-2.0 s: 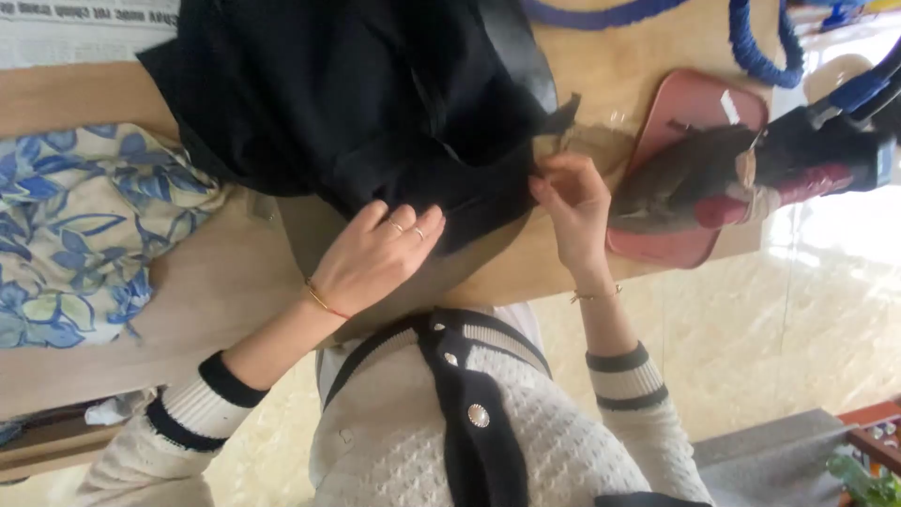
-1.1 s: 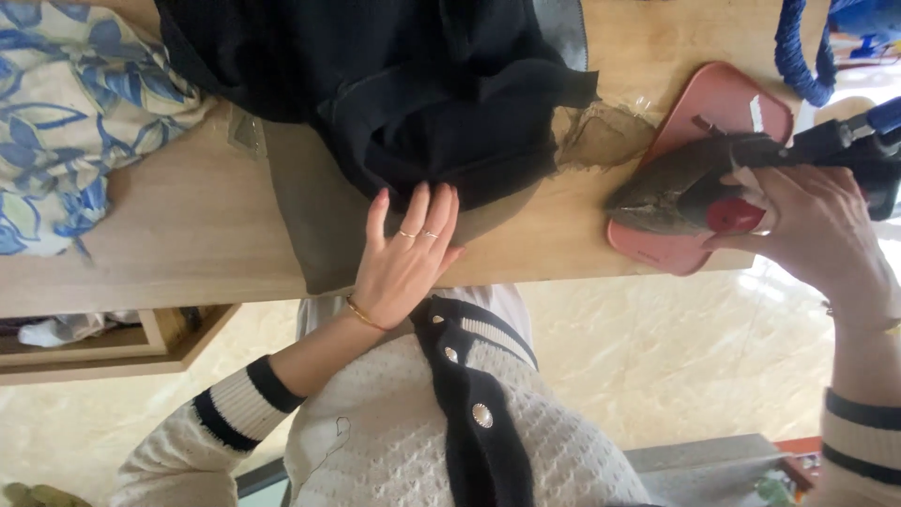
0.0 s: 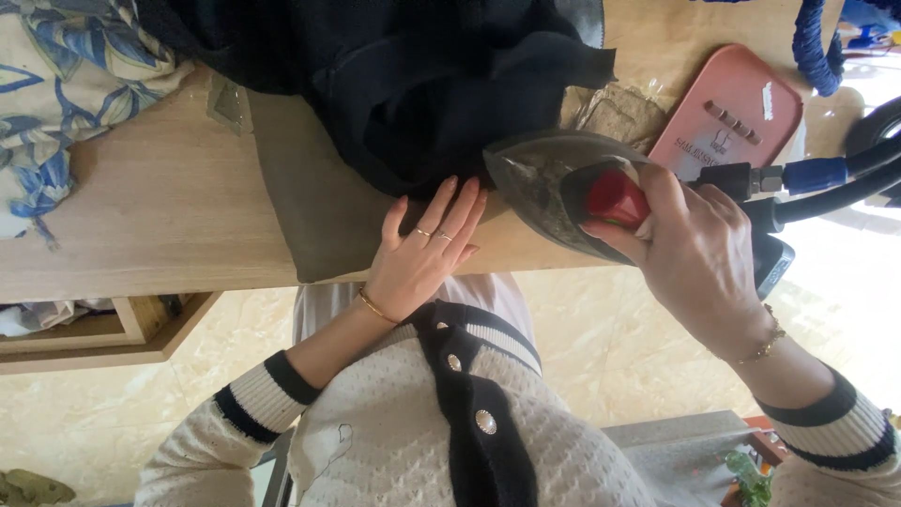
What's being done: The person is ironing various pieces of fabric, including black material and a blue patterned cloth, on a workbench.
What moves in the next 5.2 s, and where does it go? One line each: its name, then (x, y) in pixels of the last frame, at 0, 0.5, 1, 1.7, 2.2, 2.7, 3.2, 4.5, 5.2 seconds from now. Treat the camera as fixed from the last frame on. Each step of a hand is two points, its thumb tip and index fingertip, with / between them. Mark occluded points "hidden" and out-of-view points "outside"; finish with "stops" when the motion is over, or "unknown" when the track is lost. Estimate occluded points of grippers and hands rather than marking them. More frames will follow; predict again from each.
black garment: (394, 70) (397, 72) (390, 41) stops
blue floral cloth: (68, 92) (68, 92) (68, 92) (68, 92) (50, 73) outside (485, 363) (447, 202) (426, 213)
steam iron with red handle: (619, 201) (637, 201) (622, 202) (709, 213) (733, 195) (735, 203) (735, 203) (744, 195) (573, 171)
left hand: (477, 239)/(484, 194) (480, 245)/(481, 201) (471, 247)/(464, 216) (461, 256)/(458, 215) (29, 175)/outside (175, 324)/(179, 288) (398, 298)/(422, 276) (510, 227)/(493, 154) (441, 207)/(432, 206)
right hand: (589, 225)/(642, 180) (614, 228)/(667, 186) (604, 221)/(648, 189) (694, 240)/(736, 204) (712, 241)/(741, 175) (353, 305)/(364, 234) (561, 341)/(570, 307) (721, 231)/(752, 177) (558, 212)/(604, 160)

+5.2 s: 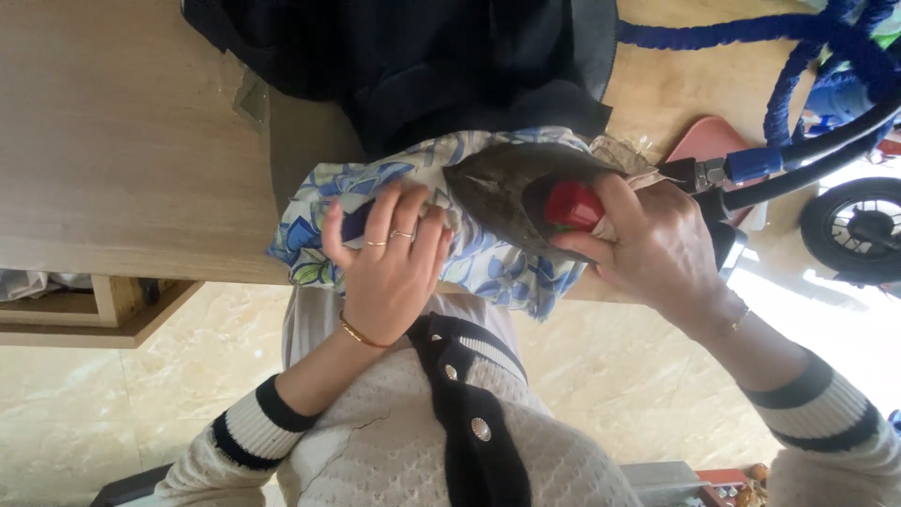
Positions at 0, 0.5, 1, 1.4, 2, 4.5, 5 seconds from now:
blue floral cloth: (436, 225) (432, 224) (438, 223) (438, 223) (438, 223) (116, 198) (142, 84)
steam iron with red handle: (574, 204) (575, 204) (574, 201) (573, 204) (574, 202) (719, 224) (719, 224)
left hand: (449, 223)/(440, 221) (417, 202)/(418, 215) (408, 182)/(407, 189) (412, 169)/(410, 179) (423, 169)/(417, 176) (45, 172)/(13, 133) (442, 229)/(461, 187)
right hand: (556, 240)/(601, 198) (553, 254)/(596, 192) (560, 233)/(600, 199) (560, 235)/(602, 202) (558, 256)/(596, 194) (611, 271)/(628, 241) (460, 261)/(474, 186)

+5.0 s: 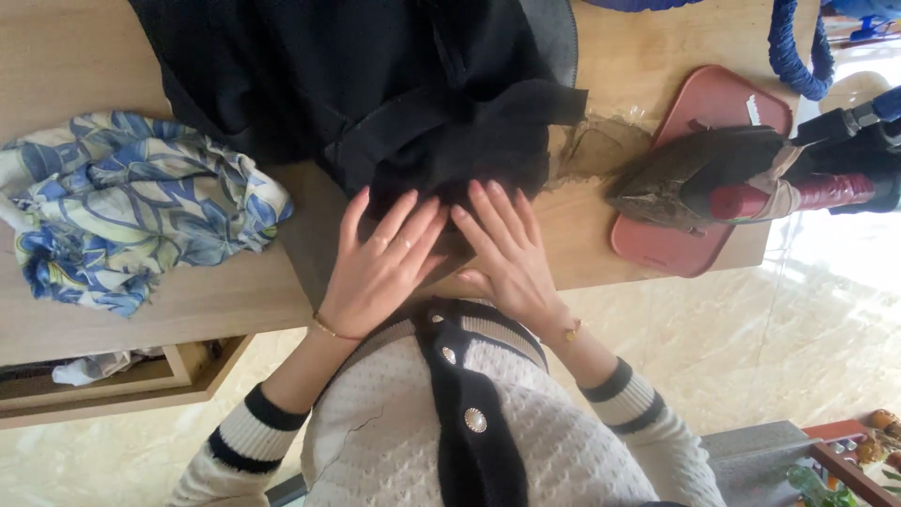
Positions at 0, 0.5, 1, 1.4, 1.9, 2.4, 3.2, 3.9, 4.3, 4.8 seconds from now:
black garment: (373, 92) (372, 96) (366, 98) (370, 101) (374, 98) (366, 111) stops
blue floral cloth: (134, 204) (134, 204) (134, 204) (134, 204) (134, 204) (134, 204) (246, 340) (453, 272) (432, 253) (424, 250)
left hand: (436, 253)/(443, 211) (444, 227)/(441, 202) (391, 204)/(385, 178) (470, 226)/(474, 193) (468, 212)/(478, 183) (169, 224)/(128, 204) (443, 426)/(436, 383) (469, 200)/(483, 178) (506, 239)/(511, 198) (506, 239)/(504, 210)
right hand: (456, 281)/(456, 206) (554, 220)/(569, 181) (552, 186)/(553, 169) (549, 194)/(549, 172) (533, 174)/(532, 158) (525, 258)/(516, 250) (469, 396)/(458, 374) (560, 170)/(570, 158) (571, 224)/(599, 180) (716, 230)/(734, 174)

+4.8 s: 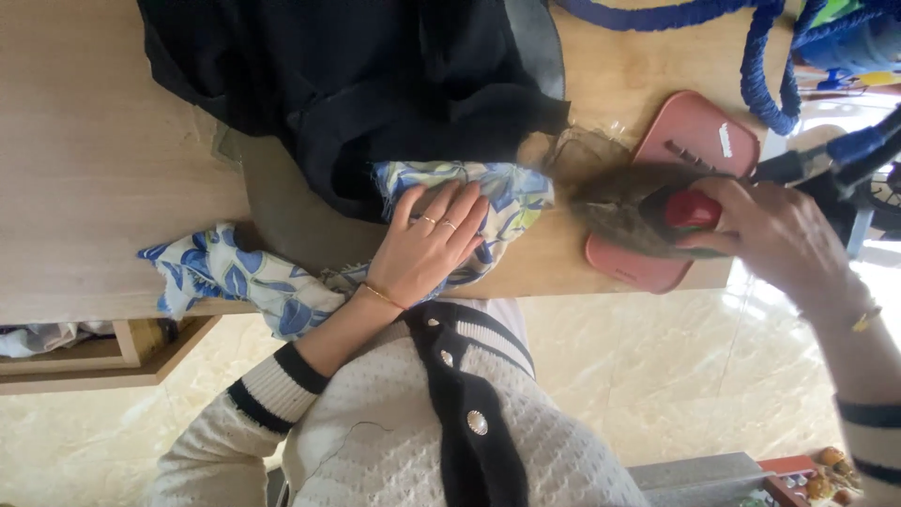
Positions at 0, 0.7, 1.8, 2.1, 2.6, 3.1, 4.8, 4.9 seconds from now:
blue floral cloth: (401, 232) (378, 237) (381, 228) (381, 228) (381, 228) (381, 228) (96, 205) (147, 212)
steam iron with red handle: (701, 211) (567, 222) (522, 211) (521, 208) (528, 210) (525, 211) (696, 206) (696, 206)
left hand: (484, 231)/(484, 201) (446, 225)/(444, 207) (350, 224)/(344, 210) (344, 219)/(340, 210) (352, 192)/(354, 194) (345, 182)/(341, 186) (17, 77)/outside (125, 86)/(20, 27)
right hand: (686, 240)/(706, 186) (542, 250)/(580, 211) (483, 246)/(524, 212) (483, 250)/(527, 214) (496, 248)/(537, 210) (493, 252)/(536, 212) (491, 224)/(504, 171) (499, 222)/(506, 168)

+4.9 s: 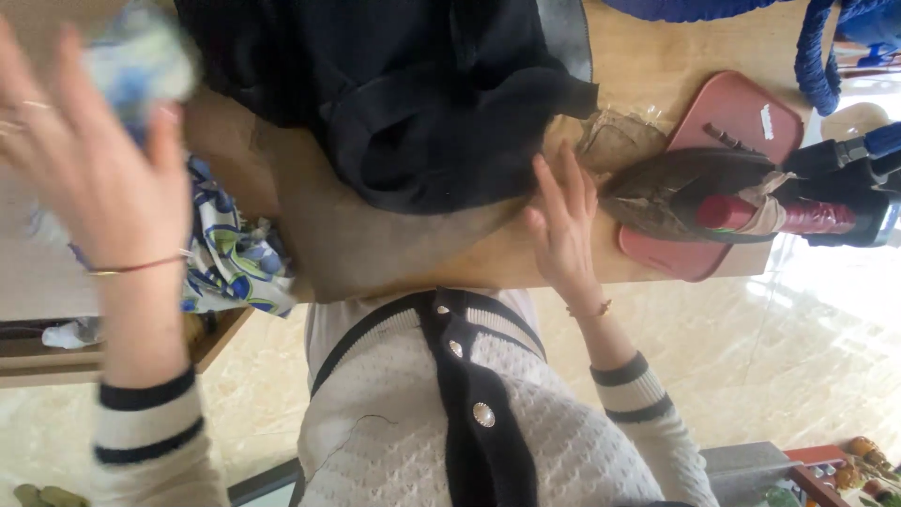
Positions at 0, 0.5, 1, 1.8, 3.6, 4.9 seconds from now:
black garment: (401, 85) (386, 75) (389, 70) (411, 44) (341, 26) (439, 67)
blue floral cloth: (190, 211) (197, 175) stops
left hand: (170, 90)/(74, 37) (418, 192)/(418, 184) (424, 184)/(421, 171) (427, 155)/(425, 146) unknown
right hand: (529, 214)/(536, 159) (552, 163)/(559, 138) (526, 164)/(533, 144) (530, 158)/(538, 140) (578, 20)/outside (563, 147)/(545, 130)

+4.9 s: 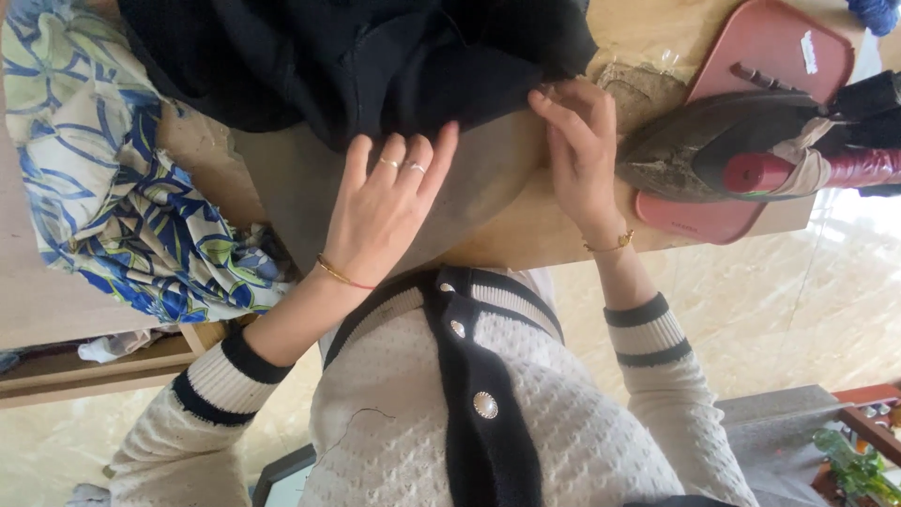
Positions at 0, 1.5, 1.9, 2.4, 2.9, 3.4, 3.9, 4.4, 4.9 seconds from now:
black garment: (373, 56) (368, 63) (369, 63) (372, 73) (392, 71) (380, 63) (359, 46) (342, 29) (342, 29)
blue floral cloth: (120, 183) (120, 183) (120, 183) (120, 183) (120, 183) (123, 278) (262, 342) (357, 211) (368, 196)
left hand: (413, 164)/(445, 132) (432, 170)/(443, 133) (461, 181)/(448, 133) (436, 177)/(434, 146) (162, 210)/(155, 202) (71, 148)/(77, 151) (390, 287)/(399, 269) (524, 195)/(512, 167) (526, 190)/(526, 144)
right hand: (557, 114)/(534, 97) (570, 130)/(533, 98) (571, 137)/(535, 100) (574, 143)/(535, 101) (566, 144)/(531, 101) (564, 140)/(529, 102) (556, 140)/(534, 107) (553, 144)/(541, 131) (557, 146)/(541, 132)

